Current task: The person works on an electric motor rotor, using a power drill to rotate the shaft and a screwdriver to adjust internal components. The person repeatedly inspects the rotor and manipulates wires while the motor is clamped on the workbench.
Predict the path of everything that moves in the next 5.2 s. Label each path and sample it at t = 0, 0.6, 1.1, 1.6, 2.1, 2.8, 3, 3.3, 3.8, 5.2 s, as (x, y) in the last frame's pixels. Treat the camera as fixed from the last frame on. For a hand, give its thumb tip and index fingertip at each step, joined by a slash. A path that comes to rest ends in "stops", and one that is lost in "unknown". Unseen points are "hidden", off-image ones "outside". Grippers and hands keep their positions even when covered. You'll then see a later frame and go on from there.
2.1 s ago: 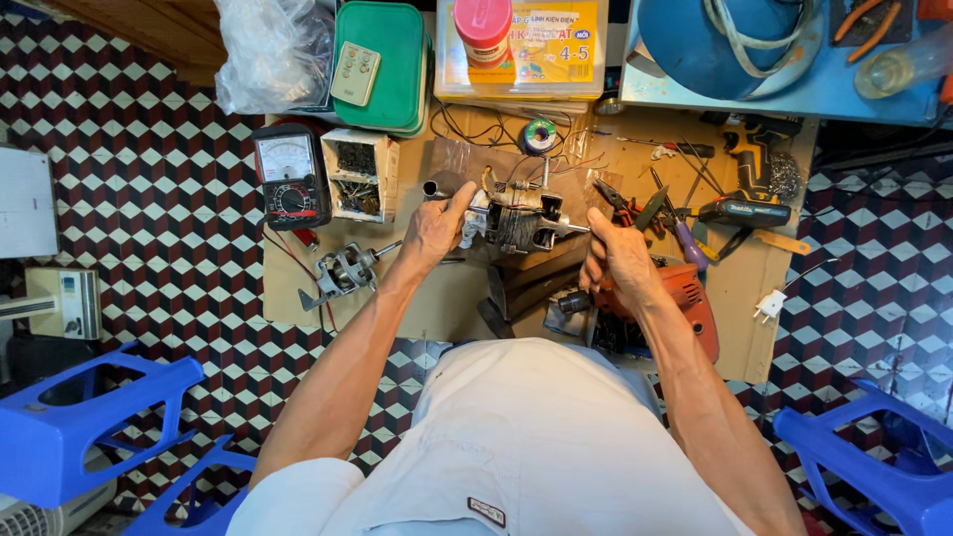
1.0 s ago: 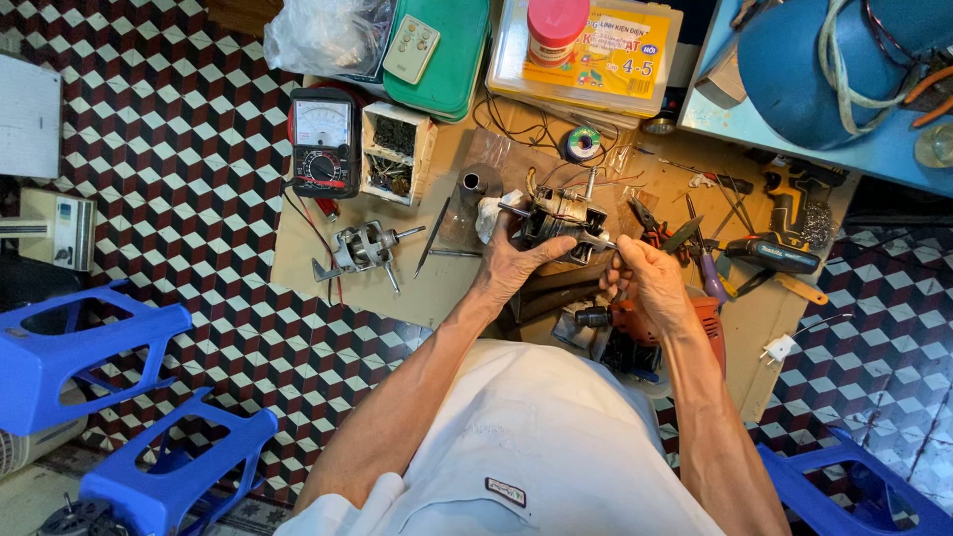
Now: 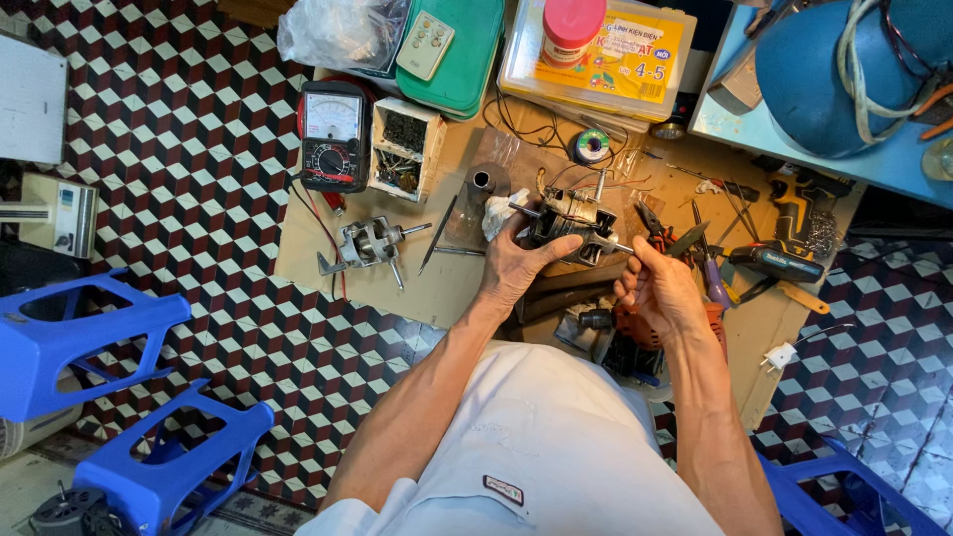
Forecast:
electric fan motor with shaft: (572, 226) (570, 229) (567, 229) (587, 238) (602, 227) (628, 226) (623, 232) (615, 238) (619, 247) (609, 245)
left hand: (572, 244)/(547, 207) (574, 250)/(539, 205) (569, 250)/(535, 209) (626, 214)/(592, 174) (610, 208)/(563, 197) (569, 216)/(544, 196) (622, 172)/(575, 149) (581, 199)/(576, 205) (541, 231)/(541, 238) (531, 207)/(515, 252)
right hand: (641, 239)/(640, 270) (629, 249)/(619, 261) (638, 228)/(631, 258) (645, 262)/(605, 245) (634, 205)/(610, 201) (725, 212)/(689, 214) (648, 282)/(623, 293) (675, 263)/(651, 278) (676, 240)/(675, 281) (681, 241)/(660, 288)

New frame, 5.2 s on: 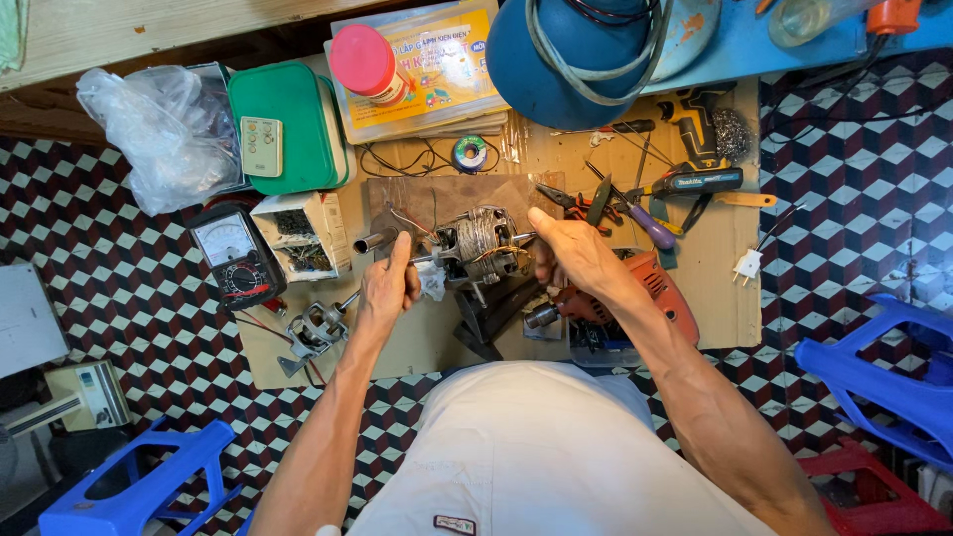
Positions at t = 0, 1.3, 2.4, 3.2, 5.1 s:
left hand: (401, 240)/(411, 283) (414, 252)/(420, 271) (409, 253)/(420, 268) (402, 250)/(415, 274) (452, 191)/(451, 219)
right hand: (540, 217)/(546, 265) (538, 231)/(541, 255) (540, 232)/(540, 255) (534, 223)/(542, 258) (520, 250)/(516, 261)

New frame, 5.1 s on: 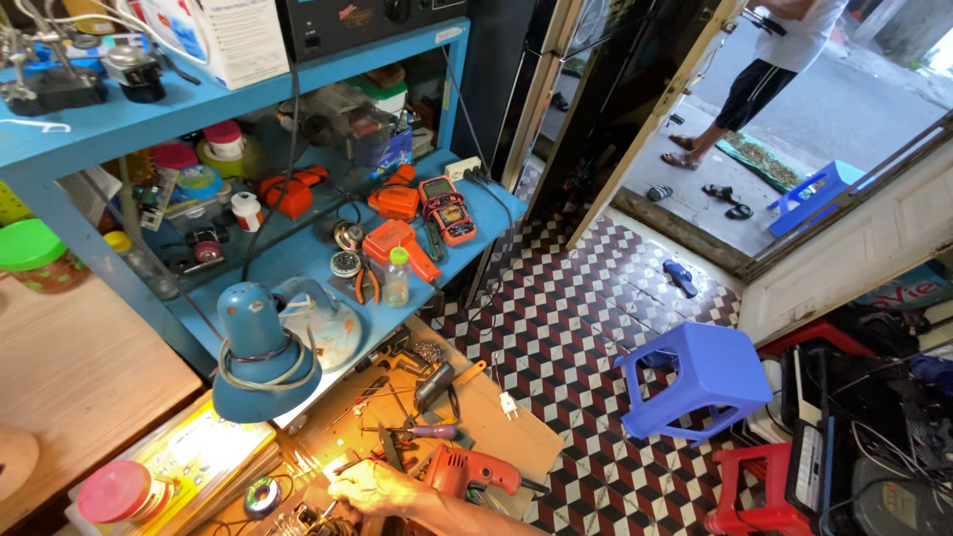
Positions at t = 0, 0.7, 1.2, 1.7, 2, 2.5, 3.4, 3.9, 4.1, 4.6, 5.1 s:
electric fan motor with shaft: (313, 523) (313, 467) (310, 472) (305, 464) (308, 453) (296, 454) (288, 450) stops
left hand: (249, 489)/(262, 512) (229, 535)/outside outside outside (211, 523)/(226, 524) (198, 522)/(235, 535) (214, 513)/(223, 504) (208, 515)/(227, 505) (212, 514)/(230, 505) stops
right hand: (337, 487)/(341, 499) (329, 428)/(340, 443) (322, 430)/(357, 439) (312, 430)/(341, 444) (308, 417)/(337, 434) (295, 418)/(329, 431) (276, 507)/(227, 448) stops

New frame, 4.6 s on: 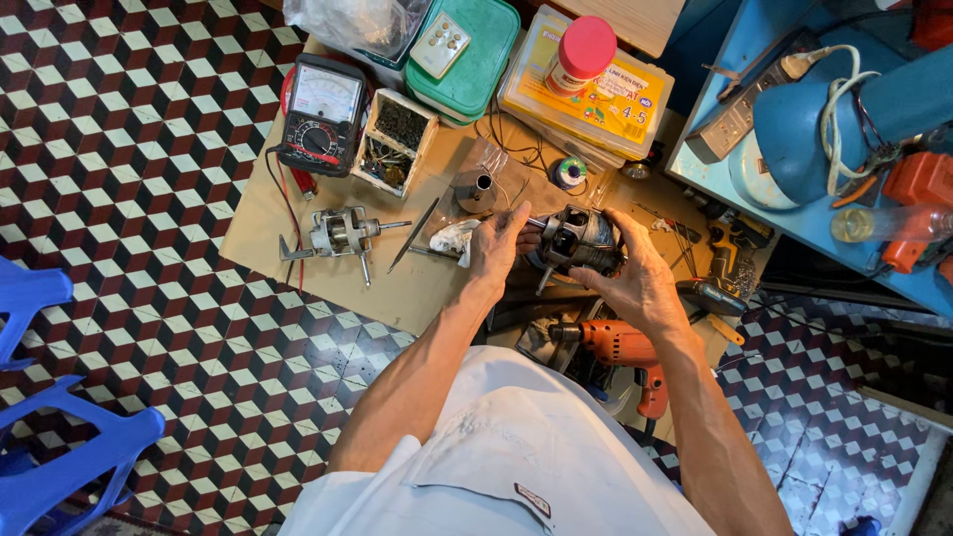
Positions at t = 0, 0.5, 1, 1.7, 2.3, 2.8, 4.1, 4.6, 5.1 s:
orange corded power drill: (621, 342) (621, 342) (621, 342) (621, 342) (621, 342) (643, 351) (734, 313) (729, 308) (730, 303)
left hand: (526, 207)/(528, 219) (531, 209)/(529, 215) (525, 202)/(525, 217) (532, 208)/(528, 213) (529, 210)/(525, 219) (566, 255)/(557, 244) (676, 270)/(659, 249) (688, 259)/(669, 247) (684, 250)/(688, 258)
right hand: (573, 275)/(613, 211) (573, 273)/(614, 210) (573, 273)/(614, 211) (570, 272)/(615, 211) (700, 317)/(705, 312) (663, 383)/(655, 379) (758, 355)/(731, 353) (753, 346)/(725, 341) (770, 331)/(731, 310)

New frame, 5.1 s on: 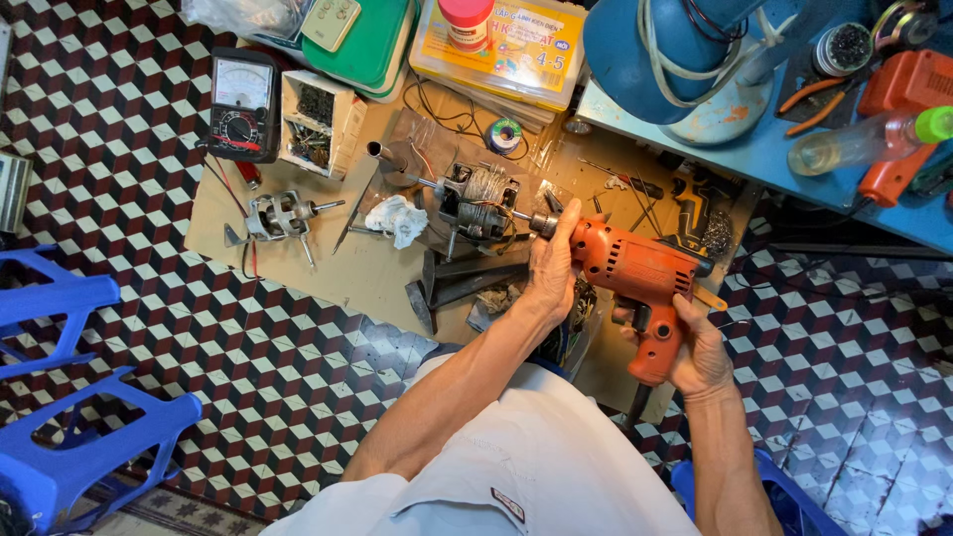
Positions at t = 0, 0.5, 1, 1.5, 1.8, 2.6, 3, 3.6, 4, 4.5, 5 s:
left hand: (573, 208)/(595, 217) (572, 207)/(601, 220) (566, 207)/(589, 213) (561, 192)/(585, 207) (562, 192)/(584, 207) (563, 193)/(584, 206) (567, 194)/(585, 205) (568, 196)/(585, 206) (568, 196)/(585, 206) (565, 192)/(583, 203) (573, 198)/(580, 213)
right hand: (681, 295)/(649, 274) (665, 299)/(637, 276) (670, 264)/(641, 255) (668, 255)/(638, 248) (670, 253)/(640, 249) (670, 254)/(641, 250) (670, 257)/(640, 248) (668, 256)/(638, 251) (666, 258)/(635, 250) (666, 263)/(636, 251) (663, 269)/(630, 261)

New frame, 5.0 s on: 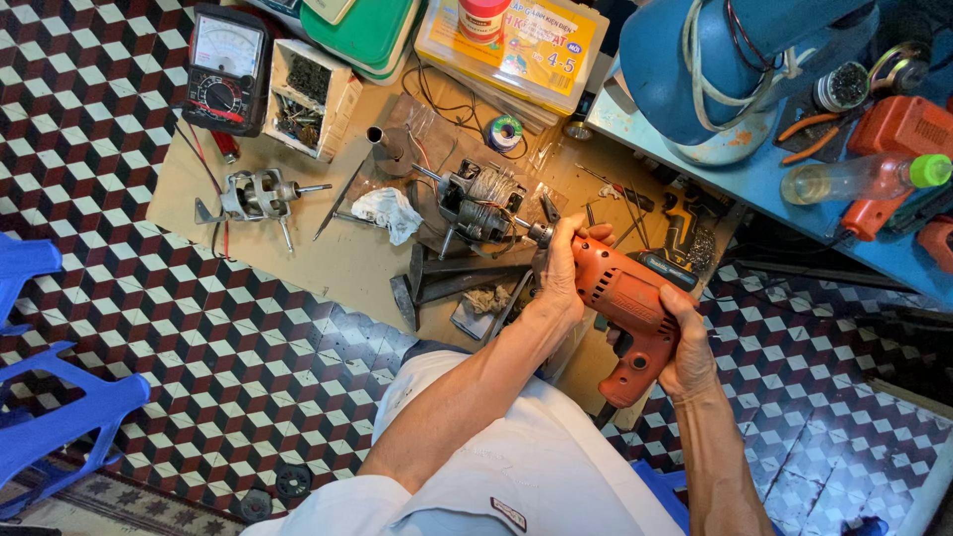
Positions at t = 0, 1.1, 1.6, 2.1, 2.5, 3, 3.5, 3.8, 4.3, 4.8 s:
left hand: (580, 215)/(584, 229) (582, 219)/(594, 235) (582, 221)/(595, 240) (504, 255)/(482, 168) (487, 247)/(515, 162) (487, 245)/(517, 164) (486, 244)/(517, 164) (486, 244)/(517, 164) (491, 250)/(510, 217) (513, 243)/(512, 185)

